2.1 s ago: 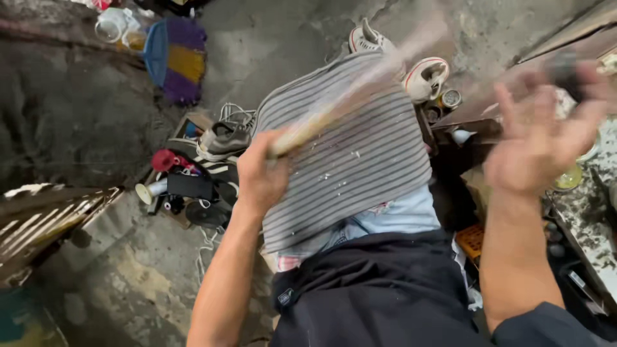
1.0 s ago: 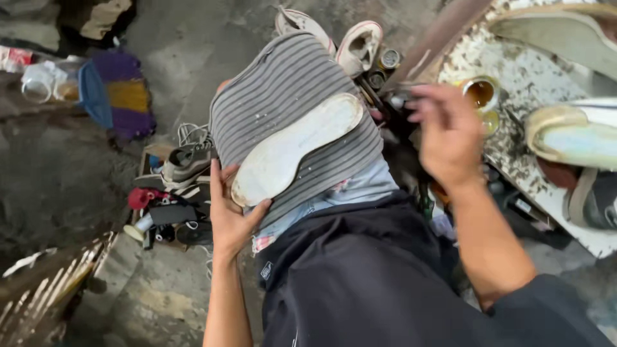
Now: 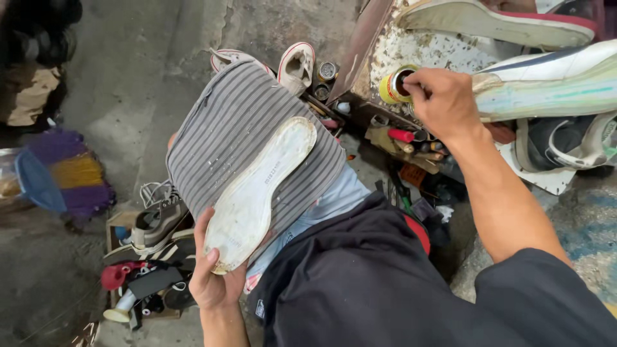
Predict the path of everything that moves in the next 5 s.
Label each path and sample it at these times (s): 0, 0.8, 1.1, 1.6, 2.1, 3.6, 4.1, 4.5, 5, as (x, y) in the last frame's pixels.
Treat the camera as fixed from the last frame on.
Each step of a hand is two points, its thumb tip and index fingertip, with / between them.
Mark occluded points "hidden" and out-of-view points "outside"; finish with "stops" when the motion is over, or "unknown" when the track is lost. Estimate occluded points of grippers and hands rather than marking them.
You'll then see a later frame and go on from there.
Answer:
white shoe sole with red trim: (258, 188) (269, 196) (268, 198) (270, 200) (270, 204) (275, 205) (282, 204) stops
small dark glue spreader: (410, 85) (429, 86) (424, 100) (306, 132) (305, 134) (319, 142) (292, 121) (275, 158) (301, 144)
left hand: (215, 251)/(212, 210) (213, 242)/(229, 207) (217, 243)/(229, 208) (229, 245)/(235, 215) (231, 248)/(240, 217) (246, 254)/(248, 221) (255, 256)/(257, 224) (254, 254)/(256, 224) (251, 255)/(252, 226)
right hand: (407, 85)/(404, 81) (438, 77)/(443, 75) (432, 92)/(437, 84) (312, 138)/(307, 121) (300, 139)/(291, 137) (312, 142)/(322, 132) (291, 130)/(287, 117) (288, 164)/(278, 157) (305, 158)/(299, 151)

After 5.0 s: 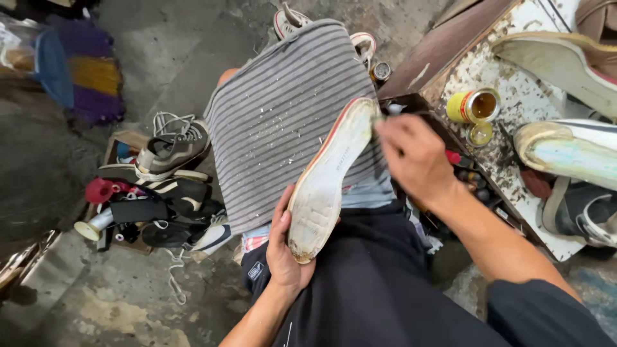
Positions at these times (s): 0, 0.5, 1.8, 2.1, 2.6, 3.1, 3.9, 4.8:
small dark glue spreader: (380, 123) (375, 131) (392, 126) (401, 113) (409, 112) (515, 108) (518, 103) (386, 117)
left hand: (287, 212)/(291, 186) (286, 210)/(290, 184) (288, 215)/(289, 187) (290, 214)/(294, 186) (281, 204)/(290, 176) (291, 200)/(312, 173) (291, 194)/(309, 172) (301, 195)/(309, 171)
right hand: (377, 139)/(374, 130) (379, 140)/(375, 129) (394, 125)/(389, 114) (392, 119)/(388, 113) (406, 117)/(402, 108) (519, 111)/(523, 98) (526, 102)/(533, 96) (381, 122)/(382, 105)

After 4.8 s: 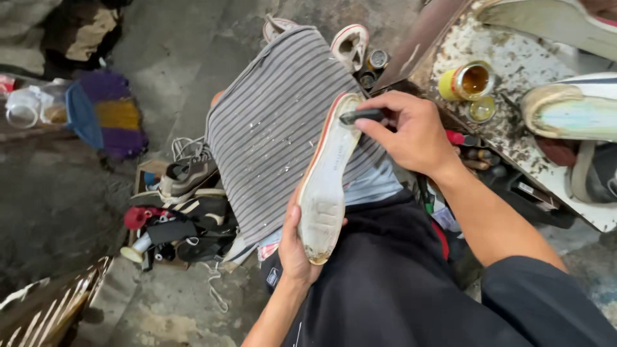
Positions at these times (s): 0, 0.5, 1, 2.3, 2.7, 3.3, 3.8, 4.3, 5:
white shoe sole with red trim: (327, 177) (326, 179) (329, 177) (325, 180) (327, 181) (324, 180) (325, 174) (324, 173) (303, 170)
small dark glue spreader: (362, 116) (349, 136) (369, 103) (326, 144) (350, 103) (369, 101) hidden hidden (485, 75)
left hand: (295, 204)/(303, 179) (296, 205)/(303, 180) (296, 203)/(303, 179) (296, 208)/(307, 183) (296, 206)/(308, 182) (291, 202)/(306, 177) (289, 201)/(311, 181) (285, 193)/(320, 178) (258, 221)/(259, 176)
right hand: (358, 122)/(357, 105) (341, 134)/(338, 127) (361, 103)/(358, 96) (342, 157)/(335, 142) (354, 133)/(348, 117) (368, 125)/(365, 110) (380, 134)/(373, 119) (392, 136)/(385, 125) (481, 79)/(485, 70)

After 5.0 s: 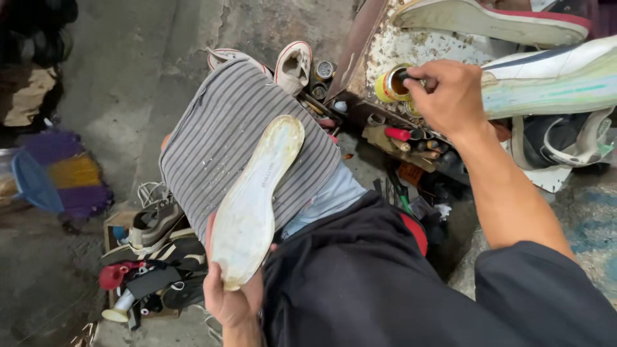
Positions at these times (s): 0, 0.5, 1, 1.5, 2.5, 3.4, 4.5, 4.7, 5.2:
white shoe sole with red trim: (255, 200) (242, 205) (244, 205) (245, 210) (255, 208) (256, 205) (246, 206) stops
small dark glue spreader: (409, 76) (416, 72) (424, 77) (286, 151) (327, 135) (419, 97) (276, 177) (272, 186) (297, 169)
left hand: (214, 264)/(213, 215) (187, 283)/(190, 217) (186, 277)/(195, 218) (190, 274)/(207, 225) (202, 273)/(211, 225) (201, 270)/(211, 224) (188, 265)/(203, 219) (188, 264)/(202, 219) (201, 268)/(212, 222)
right hand: (407, 80)/(408, 72) (419, 71)/(424, 61) (435, 73)/(440, 58) (284, 156)/(283, 145) (319, 137)/(317, 127) (420, 100)/(420, 89) (285, 188)/(285, 183) (286, 197)/(286, 191) (292, 177)/(288, 164)

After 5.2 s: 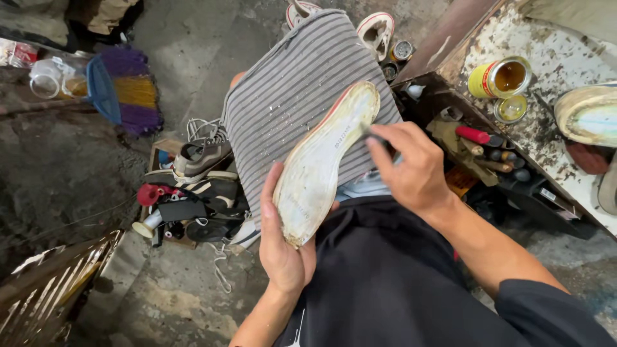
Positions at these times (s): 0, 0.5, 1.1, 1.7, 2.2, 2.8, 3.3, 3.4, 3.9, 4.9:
white shoe sole with red trim: (320, 162) (326, 166) (327, 163) (330, 163) (332, 162) (333, 159) (332, 165) (334, 164) (338, 163) (332, 160)
small dark glue spreader: (376, 138) (346, 167) (449, 100) (517, 75) (552, 68) (498, 95) (363, 129) (377, 116) (355, 149) (476, 91)
left hand: (266, 205)/(278, 166) (279, 213)/(289, 173) (270, 208)/(280, 169) (272, 203)/(280, 166) (273, 205)/(282, 163) (280, 205)/(287, 158) (288, 205)/(295, 163) (291, 207)/(296, 164) (298, 213)/(303, 167) (281, 207)/(288, 165)
right hand: (368, 145)/(368, 131) (350, 159)/(347, 150) (456, 110)/(454, 99) (520, 79)/(526, 69) (569, 62)/(576, 59) (509, 98)/(504, 77) (361, 130)/(363, 120) (369, 121)/(373, 111) (352, 151)/(355, 141) (486, 104)/(484, 84)

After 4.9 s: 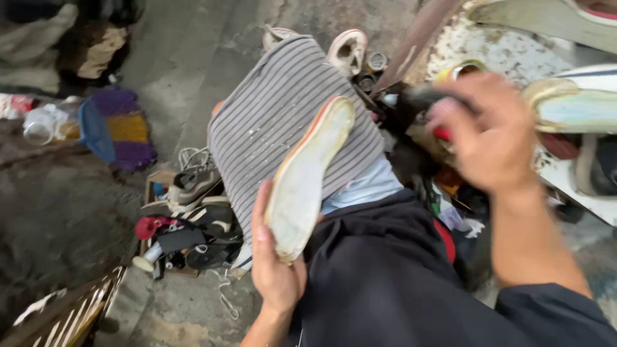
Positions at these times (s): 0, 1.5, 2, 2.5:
small dark glue spreader: (429, 96) (485, 89) (410, 116) (351, 114)
right hand: (440, 108)/(435, 90) (500, 80)/(507, 74) (409, 125)/(409, 107) (344, 121)/(344, 111)

